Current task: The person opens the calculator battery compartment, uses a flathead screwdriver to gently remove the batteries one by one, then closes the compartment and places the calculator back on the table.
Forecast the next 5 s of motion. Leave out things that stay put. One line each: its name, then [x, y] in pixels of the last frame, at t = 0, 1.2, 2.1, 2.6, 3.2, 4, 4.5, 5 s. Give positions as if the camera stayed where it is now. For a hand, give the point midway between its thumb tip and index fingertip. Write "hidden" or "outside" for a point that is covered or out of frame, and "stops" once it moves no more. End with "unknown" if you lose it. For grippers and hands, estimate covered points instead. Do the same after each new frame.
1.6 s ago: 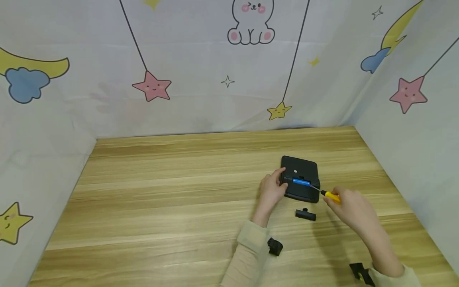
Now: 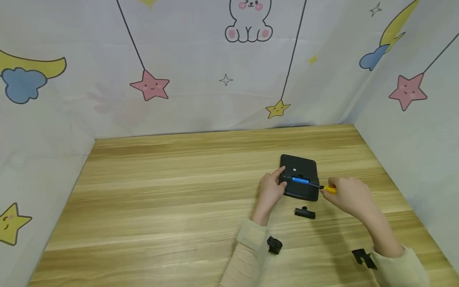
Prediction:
yellow-handled screwdriver: [328, 189] [332, 192] [333, 193] [333, 193] [334, 193] [337, 194] [340, 196] [343, 198]
right hand: [320, 191] [325, 196] [325, 196] [325, 196] [326, 197] [328, 198] [330, 197] [334, 200]

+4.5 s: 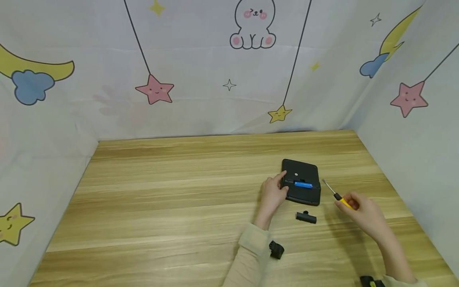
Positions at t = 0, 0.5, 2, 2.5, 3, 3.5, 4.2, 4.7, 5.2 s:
yellow-handled screwdriver: [341, 200] [344, 202] [347, 211] [352, 216] [352, 217] [347, 215] [351, 222] stops
right hand: [332, 201] [336, 204] [340, 212] [342, 214] [342, 215] [340, 213] [343, 208] [341, 196] [327, 192]

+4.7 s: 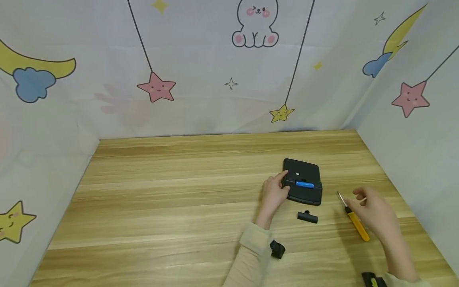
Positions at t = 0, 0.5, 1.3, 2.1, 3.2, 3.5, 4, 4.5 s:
right hand: [342, 196] [328, 192] [313, 186] [304, 188] [300, 186] stops

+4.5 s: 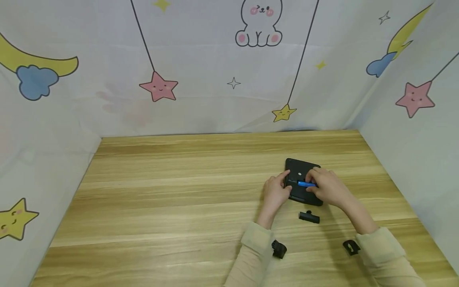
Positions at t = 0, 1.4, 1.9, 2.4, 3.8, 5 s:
blue battery: [307, 184] [320, 191] [325, 196] [329, 201] [335, 210] [337, 214]
right hand: [301, 186] [314, 192] [319, 196] [322, 202] [328, 210] [330, 213]

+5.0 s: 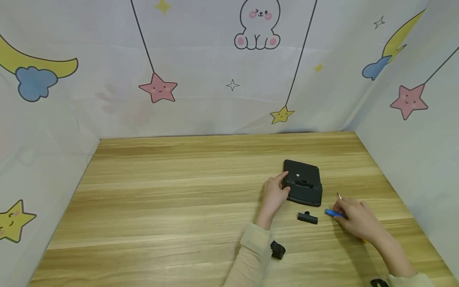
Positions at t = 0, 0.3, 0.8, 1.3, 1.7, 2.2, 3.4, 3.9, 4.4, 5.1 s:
right hand: [327, 214] [327, 214] [323, 210] [315, 207] [307, 213] [302, 215] [299, 218] stops

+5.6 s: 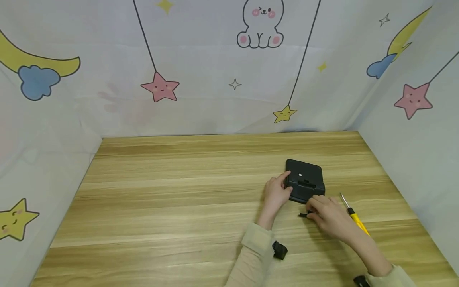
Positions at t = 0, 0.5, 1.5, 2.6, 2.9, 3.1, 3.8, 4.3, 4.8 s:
black battery cover: [307, 215] [307, 211] [309, 187] [305, 182] stops
right hand: [301, 213] [303, 208] [306, 188] [301, 181] stops

